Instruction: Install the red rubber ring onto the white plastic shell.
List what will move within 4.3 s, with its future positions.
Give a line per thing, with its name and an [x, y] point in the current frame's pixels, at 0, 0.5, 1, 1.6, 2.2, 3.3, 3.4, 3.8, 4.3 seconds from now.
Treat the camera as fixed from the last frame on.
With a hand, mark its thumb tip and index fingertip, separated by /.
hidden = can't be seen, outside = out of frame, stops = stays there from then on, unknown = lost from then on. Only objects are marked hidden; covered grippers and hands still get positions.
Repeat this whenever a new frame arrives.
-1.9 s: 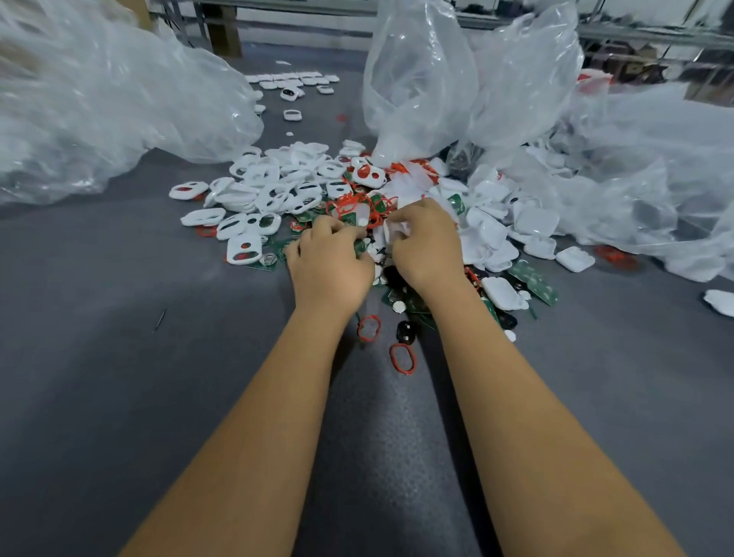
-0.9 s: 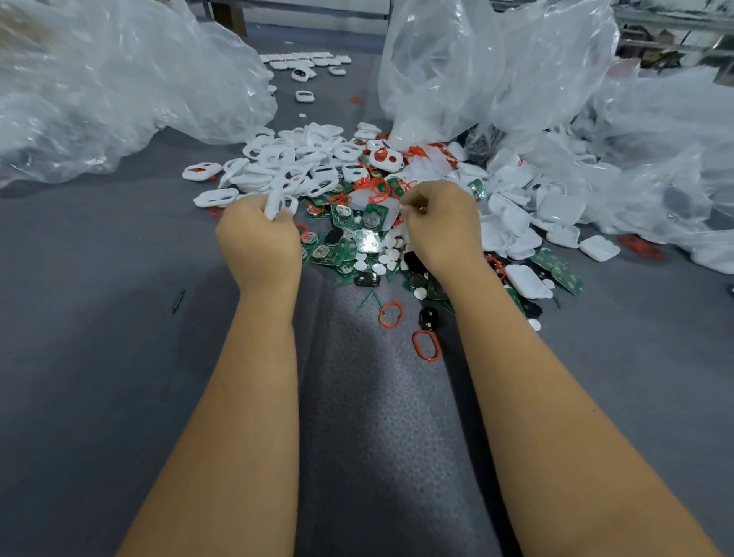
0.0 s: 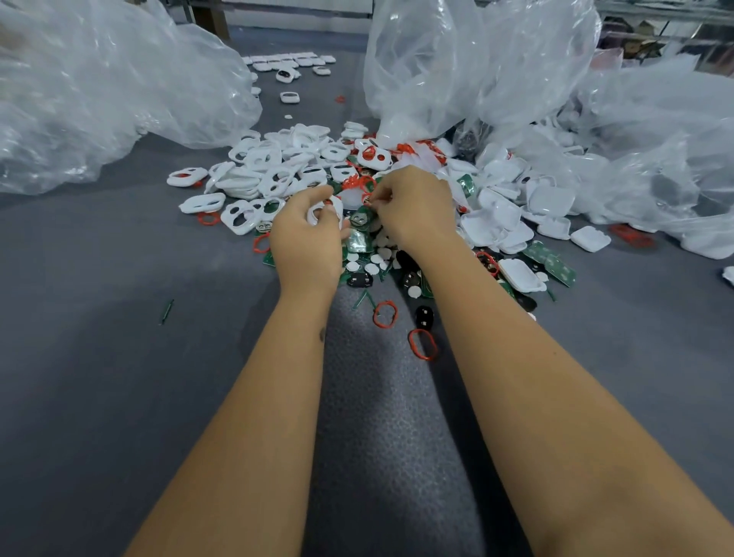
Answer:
white plastic shell: [326, 210] [392, 221] hidden hidden [366, 216] [365, 218] [364, 218] [375, 201] [384, 198]
red rubber ring: [369, 198] [408, 199] [411, 200] [411, 195] [406, 201] [408, 198] [410, 198] [409, 200] [399, 208]
left hand: [323, 207]/[328, 189] [379, 209]/[401, 196] [401, 211]/[415, 203] [408, 216]/[416, 205] [403, 220]/[409, 199] [405, 207]/[414, 192] [406, 210]/[411, 194] [372, 198]/[373, 167] [377, 193]/[394, 200]
right hand: [385, 202]/[370, 206] [425, 195]/[417, 204] [405, 222]/[409, 179] [405, 219]/[411, 174] [416, 216]/[409, 183] [402, 215]/[404, 182] [402, 217]/[406, 186] [399, 211]/[411, 188] [392, 220]/[401, 188]

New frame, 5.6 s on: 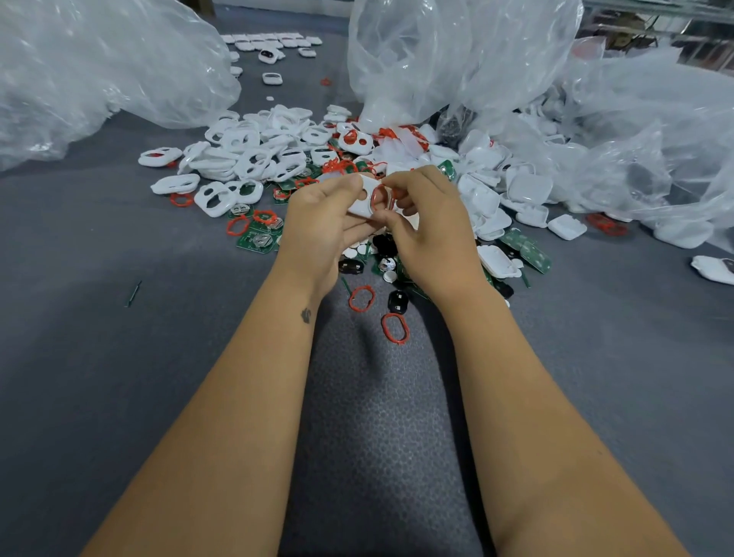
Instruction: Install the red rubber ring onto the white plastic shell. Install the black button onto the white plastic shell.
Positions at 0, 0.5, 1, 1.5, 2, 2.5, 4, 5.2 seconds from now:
white plastic shell: [368, 198] [369, 194] [357, 184] [358, 181] [365, 181] [361, 180] [385, 183] [339, 173]
red rubber ring: [381, 198] [384, 199] [379, 190] [375, 190] [377, 188] [369, 180] [398, 191] [346, 185]
left hand: [357, 186]/[376, 194] [363, 179]/[386, 180] [366, 184]/[377, 173] [365, 183]/[380, 168] [369, 181]/[381, 166] [360, 175]/[376, 164] [388, 210]/[394, 170] [350, 185]/[351, 166]
right hand: [384, 210]/[383, 190] [385, 214]/[385, 196] [366, 204]/[372, 163] [378, 196]/[378, 167] [381, 192]/[391, 165] [388, 184]/[384, 156] [399, 197]/[396, 177] [386, 231]/[374, 220]

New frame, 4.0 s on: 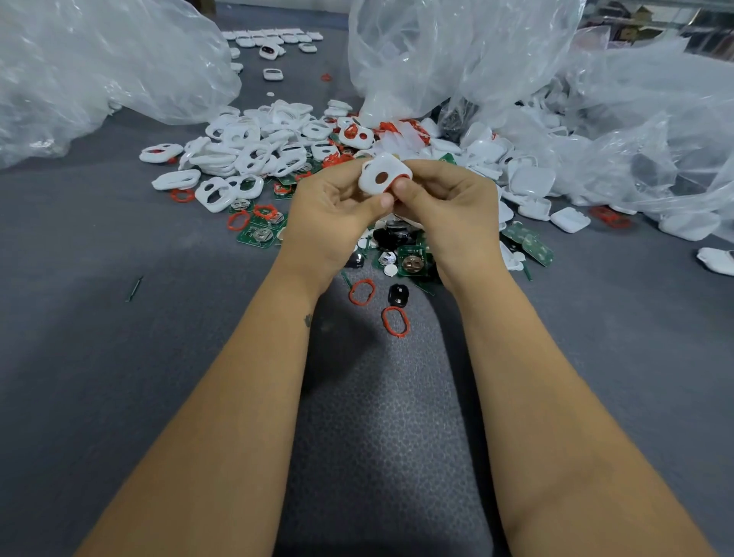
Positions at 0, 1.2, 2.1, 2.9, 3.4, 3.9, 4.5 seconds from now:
white plastic shell: [384, 176] [338, 166] [376, 193] [380, 181] [379, 177] [395, 165] [316, 169]
red rubber ring: [398, 184] [345, 178] [381, 209] [378, 197] [376, 193] [390, 180] [325, 173]
black oval button: hidden [391, 218] hidden [380, 194] [379, 192] [390, 179] [325, 173]
left hand: [387, 202]/[393, 162] [349, 177]/[350, 159] [382, 205]/[385, 188] [371, 192]/[379, 195] [373, 189]/[366, 171] [370, 186]/[383, 173] [325, 175]/[337, 166]
right hand: [399, 189]/[396, 170] [386, 224]/[374, 213] [398, 204]/[385, 175] [390, 187]/[386, 196] [391, 186]/[386, 190] [406, 173]/[405, 169] [393, 216]/[370, 209]

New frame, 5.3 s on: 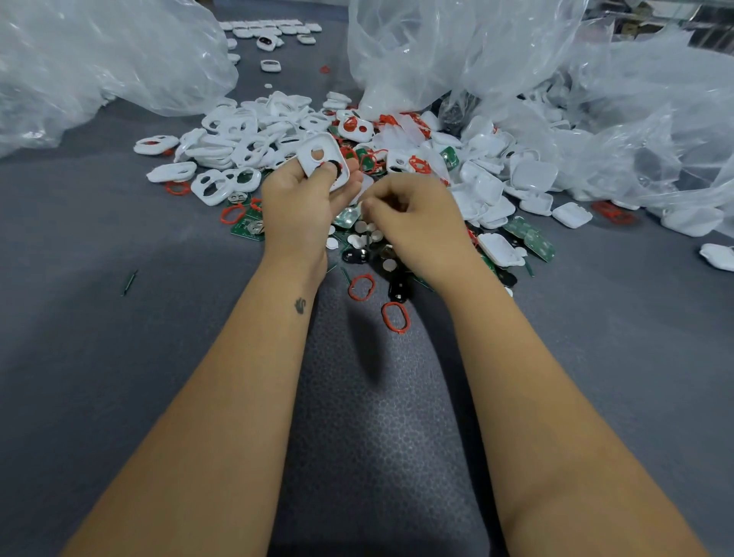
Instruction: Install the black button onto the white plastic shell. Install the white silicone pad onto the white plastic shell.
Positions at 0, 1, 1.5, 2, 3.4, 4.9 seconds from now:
white plastic shell: [323, 161] [377, 183] [383, 185] [382, 182] [342, 181] [346, 184]
black oval button: [331, 170] [375, 192] [381, 193] [381, 191] [347, 190] [352, 195]
left hand: [329, 173]/[345, 161] [381, 192]/[400, 177] [389, 193]/[406, 179] [388, 193]/[408, 176] [341, 173]/[356, 174] [344, 177]/[360, 174]
right hand: [371, 205]/[358, 212] [400, 171]/[400, 165] [394, 174]/[393, 169] [396, 174]/[392, 172] [487, 183]/[470, 164] [413, 209]/[388, 189]

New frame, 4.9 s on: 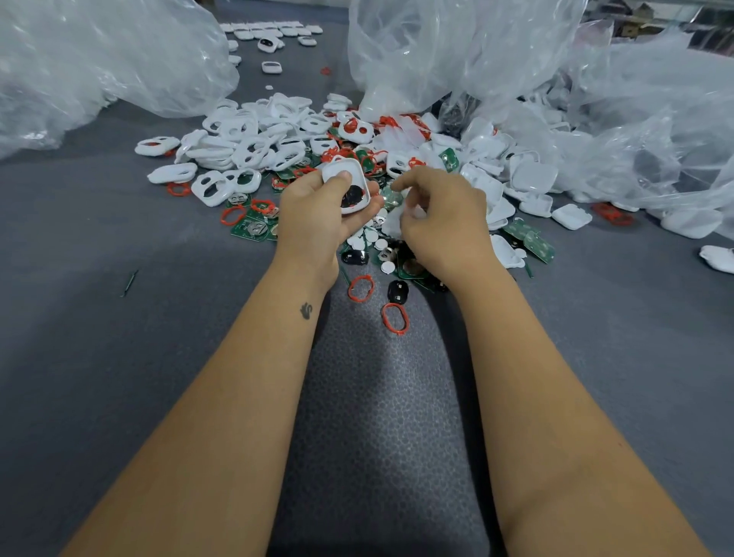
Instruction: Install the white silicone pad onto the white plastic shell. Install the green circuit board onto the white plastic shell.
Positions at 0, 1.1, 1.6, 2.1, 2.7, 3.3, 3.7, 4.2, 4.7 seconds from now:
white plastic shell: [346, 186] [370, 195] [376, 195] [383, 194] [381, 196] [374, 194] [370, 193] stops
black oval button: [352, 196] [371, 205] [376, 206] [383, 206] hidden hidden hidden hidden hidden
translucent white silicone pad: [396, 221] [395, 175] [401, 180] [383, 191] [381, 195] [376, 194] [370, 193] stops
green circuit board: [533, 242] [533, 242] [533, 242] [533, 242] [533, 242] [533, 242] [497, 214] [464, 189] [433, 180]
left hand: [345, 179]/[360, 176] [355, 188]/[376, 190] [361, 184]/[378, 186] [369, 182]/[392, 181] [366, 179]/[392, 181] [377, 190]/[387, 185] [373, 194]/[382, 184] stops
right hand: [413, 210]/[388, 191] [413, 179]/[412, 170] [408, 171]/[407, 178] [389, 177]/[393, 179] [383, 193]/[392, 154] [423, 166]/[414, 155] [513, 225]/[524, 207] [479, 182]/[476, 163] [440, 176]/[431, 160]

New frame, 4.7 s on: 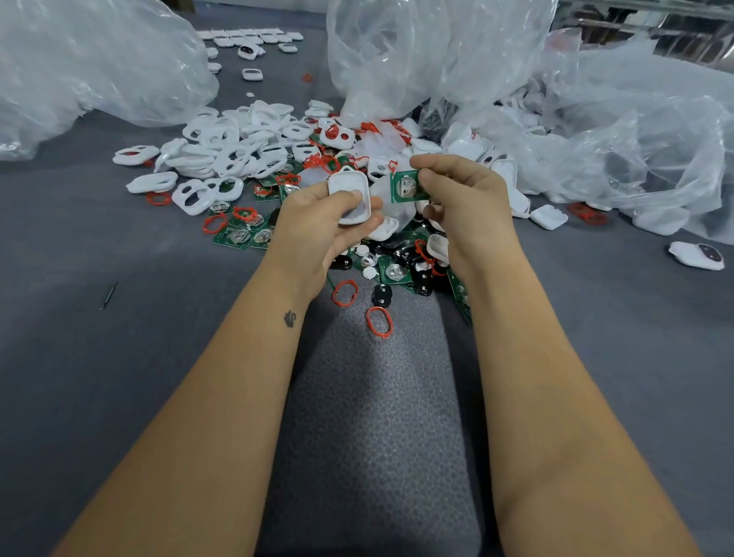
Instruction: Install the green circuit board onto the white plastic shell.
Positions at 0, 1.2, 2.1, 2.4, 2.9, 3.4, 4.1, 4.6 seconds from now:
green circuit board with coin cell: [395, 271] [393, 266] [389, 178] [374, 186] [371, 180] [360, 202] [358, 200] [353, 197]
left hand: [356, 197]/[362, 188] [346, 200]/[354, 187] [353, 194]/[358, 188] [352, 193]/[354, 184] [343, 190]/[355, 185] [344, 195]/[368, 188] [326, 174]/[367, 185] [353, 193]/[364, 180]
right hand: [420, 181]/[410, 166] [397, 280]/[380, 246] [400, 171]/[395, 168] [393, 187]/[384, 174] [371, 198]/[377, 173] [368, 217]/[360, 187] [363, 214]/[355, 178] [373, 194]/[365, 159]

